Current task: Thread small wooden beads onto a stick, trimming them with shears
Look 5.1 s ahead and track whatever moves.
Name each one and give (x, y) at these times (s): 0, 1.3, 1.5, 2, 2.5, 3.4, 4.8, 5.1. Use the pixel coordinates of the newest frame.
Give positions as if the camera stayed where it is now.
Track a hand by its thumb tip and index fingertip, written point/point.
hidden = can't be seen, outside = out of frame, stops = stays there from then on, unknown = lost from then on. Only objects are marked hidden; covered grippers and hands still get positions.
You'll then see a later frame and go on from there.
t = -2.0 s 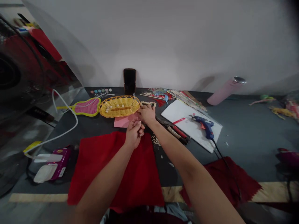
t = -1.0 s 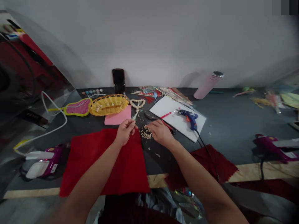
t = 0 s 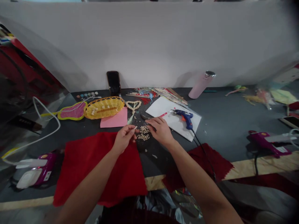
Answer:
left hand: (135, 130)/(135, 128) (134, 130)/(135, 128) (134, 131)/(135, 128) (134, 131)/(135, 127) (134, 131)/(135, 127) (136, 132)/(137, 129) (137, 132)/(137, 134) (137, 132)/(138, 134)
right hand: (150, 125)/(147, 121) (148, 129)/(146, 129) (148, 131)/(147, 131) (150, 130)/(146, 130) (150, 129)/(149, 130) (144, 129)/(144, 131) (148, 128)/(145, 129) (144, 129)/(142, 127)

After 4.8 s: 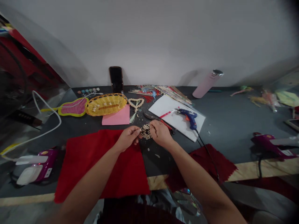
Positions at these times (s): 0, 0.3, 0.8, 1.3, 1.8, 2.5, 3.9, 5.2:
thin wooden stick: (141, 130) (141, 130) (141, 130) (141, 130) (141, 132) (142, 131) (139, 129) (130, 120)
metal shears: (153, 118) (153, 118) (153, 118) (153, 118) (153, 118) (153, 118) (153, 118) (146, 123)
left hand: (141, 130)/(141, 133) (140, 130)/(141, 133) (141, 131)/(142, 133) (142, 132)/(142, 134) (143, 134)/(143, 135) (143, 134)/(143, 133) (140, 129)/(140, 132) (131, 123)/(131, 123)
right hand: (151, 127)/(149, 128) (148, 128)/(146, 126) (144, 132)/(141, 131) (146, 130)/(142, 130) (145, 132)/(144, 134) (145, 131)/(145, 135) (152, 126)/(150, 125) (157, 132)/(150, 125)

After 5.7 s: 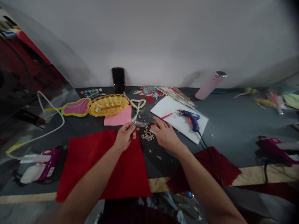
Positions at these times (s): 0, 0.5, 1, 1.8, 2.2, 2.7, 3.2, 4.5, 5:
left hand: (136, 126)/(136, 126) (137, 126)/(137, 128) (136, 128)/(136, 132) (135, 133)/(135, 134) (136, 128)/(136, 130) stops

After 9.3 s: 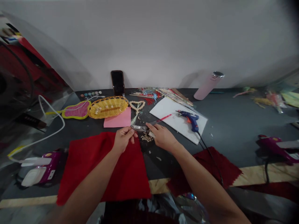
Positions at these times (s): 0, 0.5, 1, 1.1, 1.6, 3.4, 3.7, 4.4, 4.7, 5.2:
thin wooden stick: (131, 128) (131, 127) (131, 126) (131, 127) (130, 127) (132, 125) (130, 124) (128, 122) (130, 123) (136, 127)
metal shears: (145, 129) (146, 129) (146, 128) (146, 128) (144, 129) (155, 122) stops
left hand: (134, 129)/(135, 134) (135, 129)/(136, 133) (135, 129)/(137, 131) (135, 129)/(136, 132) (133, 130)/(134, 134) (131, 126)/(133, 128) (130, 125)/(132, 127) (130, 122)/(132, 125) (131, 123)/(134, 125) (137, 129)/(138, 128)
right hand: (155, 135)/(147, 124) (156, 134)/(148, 123) (156, 134)/(148, 123) (156, 134)/(148, 123) (156, 136)/(146, 124) (153, 124)/(150, 118) (137, 108)/(134, 106) (126, 102)/(126, 102) (134, 104)/(133, 106) (152, 131)/(147, 130)

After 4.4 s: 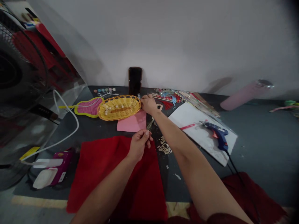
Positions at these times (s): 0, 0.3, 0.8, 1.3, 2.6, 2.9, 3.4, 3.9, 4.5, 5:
thin wooden stick: (147, 130) (150, 132) (156, 137) (155, 137) (153, 135) (153, 135) (159, 142) (159, 140) (161, 144) (160, 144)
metal shears: (185, 141) (185, 141) (185, 141) (185, 141) (181, 134) (189, 133) (181, 136) (183, 137) stops
left hand: (149, 131)/(151, 134) (152, 133)/(153, 134) (157, 141)/(157, 138) (157, 141)/(158, 138) (155, 139)/(154, 138) (156, 139)/(154, 137) (160, 145)/(160, 139) (159, 144)/(159, 138) (163, 147)/(162, 145) (164, 148)/(162, 148)
right hand: (142, 103)/(141, 103) (152, 108)/(150, 109) (173, 143)/(166, 141) (194, 135)/(191, 126) (180, 140)/(182, 138) (182, 139)/(186, 136) (178, 140)/(180, 136) (168, 145)/(167, 144) (166, 147)/(162, 145) (165, 147)/(161, 145)

